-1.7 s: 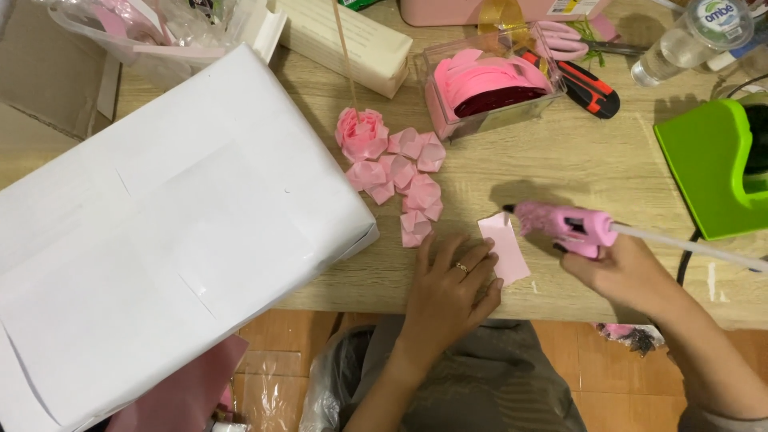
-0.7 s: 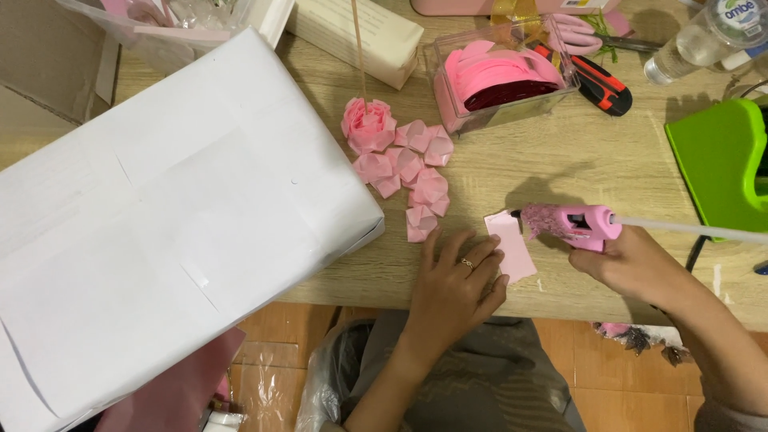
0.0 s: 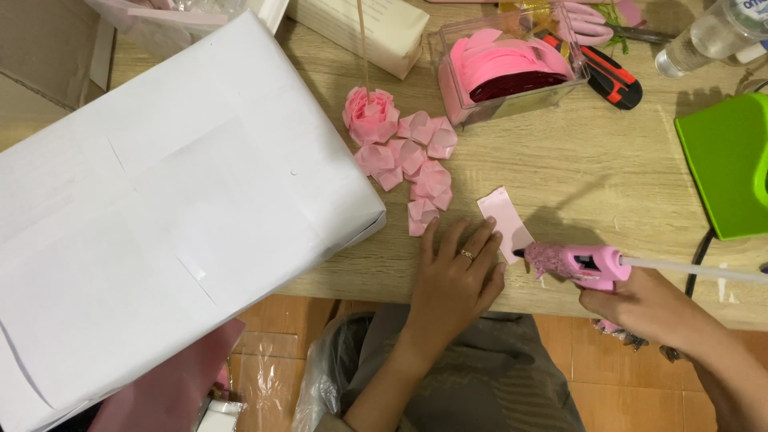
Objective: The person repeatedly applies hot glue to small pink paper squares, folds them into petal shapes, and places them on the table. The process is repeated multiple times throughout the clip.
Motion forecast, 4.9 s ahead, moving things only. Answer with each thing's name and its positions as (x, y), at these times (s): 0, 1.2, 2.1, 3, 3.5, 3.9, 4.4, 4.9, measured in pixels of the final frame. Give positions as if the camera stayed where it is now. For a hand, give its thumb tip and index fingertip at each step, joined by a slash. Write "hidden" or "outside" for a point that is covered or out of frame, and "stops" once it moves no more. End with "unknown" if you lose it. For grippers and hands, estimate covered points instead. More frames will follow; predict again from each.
pink hot glue gun: (584, 264) (634, 161) (635, 176) stops
pink paper piece for a petal: (505, 223) (505, 223) (522, 247) (500, 279) (503, 284) (498, 296) (492, 299) (497, 309)
left hand: (500, 260)/(498, 237) (491, 266)/(500, 256) (485, 269)/(504, 260) (475, 256)/(476, 256) (479, 261)/(478, 258) (477, 254)/(481, 260) (483, 256)/(481, 263) (490, 270)/(489, 272)
right hand: (588, 300)/(594, 311) (625, 172)/(623, 185) (511, 249)/(511, 220) (495, 264)/(496, 216) (487, 257)/(492, 265) (504, 264)/(489, 258) (492, 267)/(485, 235) (491, 276)/(487, 244)

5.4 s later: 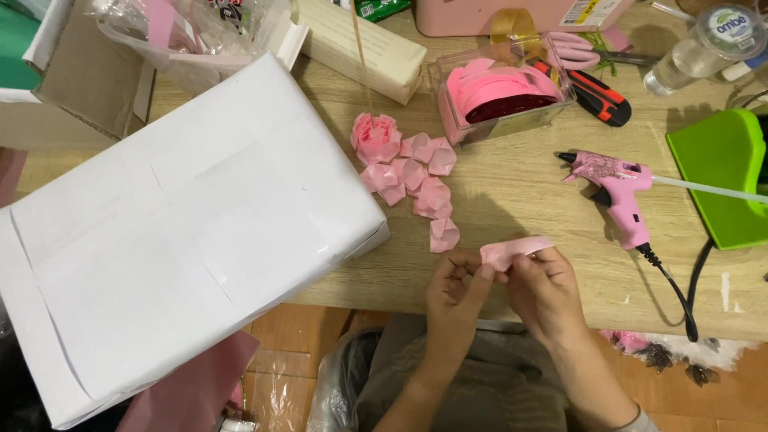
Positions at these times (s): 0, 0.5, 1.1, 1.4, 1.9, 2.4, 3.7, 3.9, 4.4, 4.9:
pink paper piece for a petal: (510, 252) (512, 268) (508, 276) (521, 293) (524, 299) (498, 242) (422, 130) stops
folded pink petal: (444, 235) (444, 235) (444, 235) (444, 235) (444, 235) (444, 235) (439, 250) (447, 244) (444, 241) (441, 233)
folded pink petal: hidden hidden hidden hidden hidden hidden (416, 210) (416, 210) (436, 154) (415, 180)
left hand: (488, 265)/(486, 268) (501, 268)/(503, 272) (503, 271)/(503, 285) (515, 278)/(514, 290) (513, 285)/(510, 300) (473, 267)/(461, 241) (431, 255)/(441, 246) (448, 254)/(456, 252) stops
right hand: (519, 259)/(510, 254) (529, 263)/(537, 261) (523, 273)/(522, 253) (521, 273)/(515, 274) (538, 285)/(517, 281) (523, 236)/(513, 236) (461, 194)/(462, 186) (429, 211)/(447, 196) (455, 142)/(453, 145) (450, 203)/(457, 182)

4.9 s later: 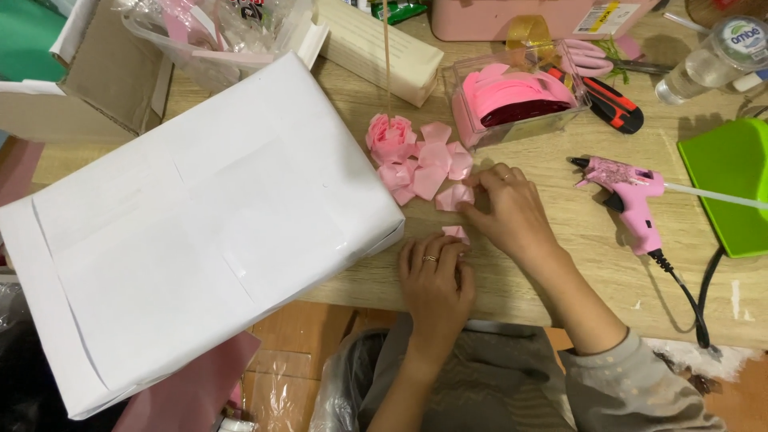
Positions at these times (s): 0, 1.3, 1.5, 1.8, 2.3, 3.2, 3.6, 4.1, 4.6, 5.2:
pink hot glue gun: (629, 192) (637, 192) (640, 183) (702, 242) (603, 310) (614, 318) (637, 288) (674, 195) (716, 182) (716, 182)
folded pink petal: (454, 198) (524, 273) (510, 262) (501, 257) (512, 265) (517, 272) (508, 271) (475, 242) (463, 200) (462, 205)
left hand: (456, 257)/(467, 251) (505, 283)/(502, 290) (495, 275)/(505, 275) (486, 271)/(494, 268) (499, 285)/(503, 277) (501, 286)/(502, 291) (494, 278)/(493, 284) (467, 248)/(466, 222) (467, 222)/(462, 201) (466, 255)/(463, 253)
right hand: (461, 207)/(468, 186) (640, 208)/(650, 220) (629, 208)/(635, 215) (649, 282)/(636, 257) (581, 328)/(574, 329) (577, 330)/(567, 321) (593, 315)/(591, 301) (650, 208)/(643, 211) (647, 168)/(643, 171) (517, 81)/(500, 69)

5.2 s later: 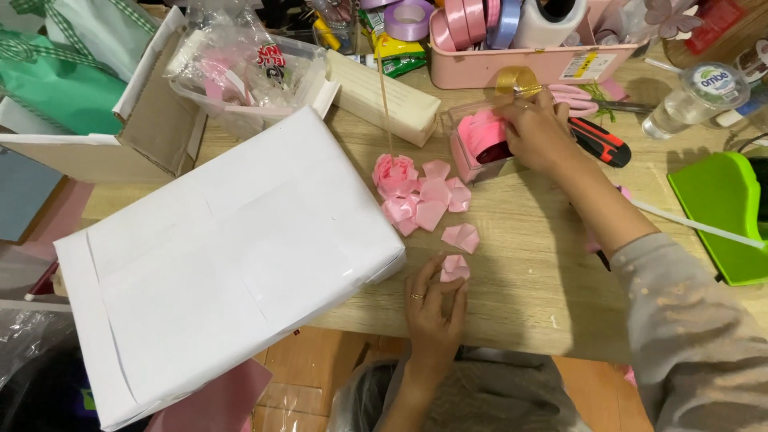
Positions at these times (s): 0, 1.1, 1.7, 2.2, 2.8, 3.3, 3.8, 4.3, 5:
pink hot glue gun: (622, 198) (622, 198) (606, 205) (584, 272) (536, 269) (560, 268) (577, 304) (574, 324) (602, 325)
pink paper piece for a petal: hidden (528, 304) (514, 288) stops
left hand: (462, 284)/(459, 282) (511, 294)/(515, 293) (500, 285)/(502, 288) (510, 293)/(508, 297) (508, 293)/(505, 297) (508, 293)/(504, 298) (508, 291)/(503, 292) stops
right hand: (508, 125)/(492, 114) (559, 279)/(549, 264) (607, 223)/(619, 233) (596, 322)/(582, 290) (564, 310)/(543, 289) (582, 310)/(580, 309) (609, 352)/(578, 312) (602, 370)/(614, 365) (625, 365)/(605, 334)

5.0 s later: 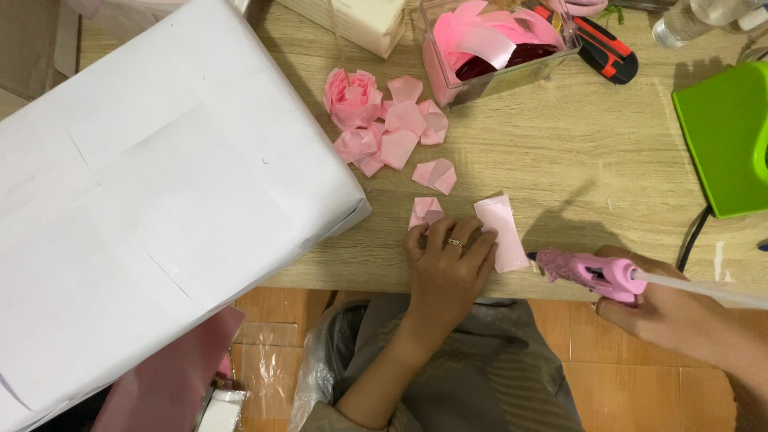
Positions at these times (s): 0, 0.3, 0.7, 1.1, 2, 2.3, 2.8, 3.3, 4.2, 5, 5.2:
pink hot glue gun: (596, 274) (639, 185) (629, 164) (639, 169) stops
pink paper piece for a petal: (502, 233) (502, 233) (502, 233) (502, 233) (502, 263) (498, 258) (501, 261) (496, 278) (523, 296) (527, 281) (530, 275)
left hand: (489, 238)/(489, 239) (491, 240)/(490, 237) (491, 239)/(490, 237) (496, 241)/(489, 236) (483, 257)/(487, 255) (480, 250)/(487, 251) (488, 250)/(485, 253) (483, 250)/(483, 259) (505, 269)/(496, 283) (519, 278)/(510, 287) (517, 274)/(510, 284)
right hand: (606, 305)/(587, 273) (623, 224)/(632, 227) (627, 179)/(654, 173) (518, 227)/(511, 189) (507, 251)/(506, 235) (502, 251)/(499, 247) (490, 260)/(491, 263) (518, 247)/(486, 252) (563, 277)/(503, 242) (524, 280)/(516, 272) (526, 276)/(534, 262)

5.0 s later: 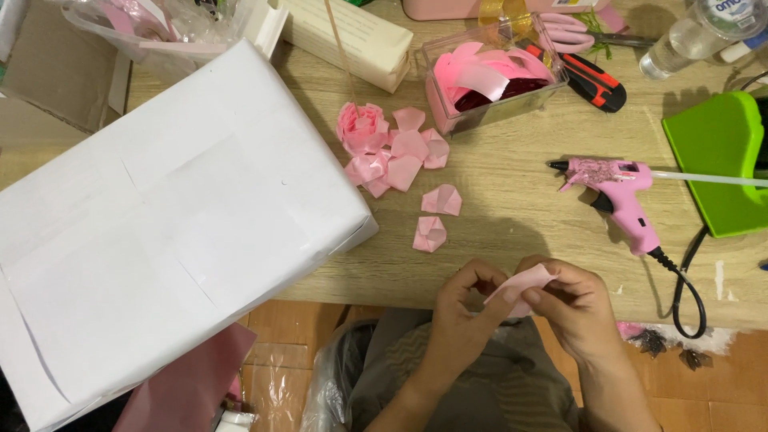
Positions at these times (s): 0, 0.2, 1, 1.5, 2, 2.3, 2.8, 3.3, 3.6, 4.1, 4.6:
pink hot glue gun: (618, 188) (618, 188) (618, 188) (618, 188) (618, 188) (618, 188) (618, 188) (618, 188) (618, 188) (618, 188) (624, 173)
pink paper piece for a petal: (521, 289) (524, 285) (512, 287) (515, 301) (507, 292) (500, 226) (445, 167) (458, 162) stops
pink paper piece for a petal: hidden hidden hidden hidden hidden hidden hidden hidden (482, 65) (514, 233) (516, 240)
left hand: (513, 286)/(506, 296) (511, 282)/(505, 292) (507, 282)/(507, 291) (502, 282)/(520, 287) (505, 289)/(500, 300) (441, 273)/(437, 243) (372, 350)/(388, 330) (372, 321)/(379, 307) (388, 309)/(405, 295) (521, 272)/(509, 235) (522, 276)/(510, 248)
right hand: (522, 292)/(514, 284) (525, 288)/(531, 275) (531, 285)/(530, 276) (532, 281)/(519, 288) (511, 288)/(513, 291) (516, 217)/(510, 216) (455, 147)/(450, 145) (475, 86)/(481, 69) (505, 57)/(508, 57) (531, 239)/(528, 231) (606, 216)/(615, 207)

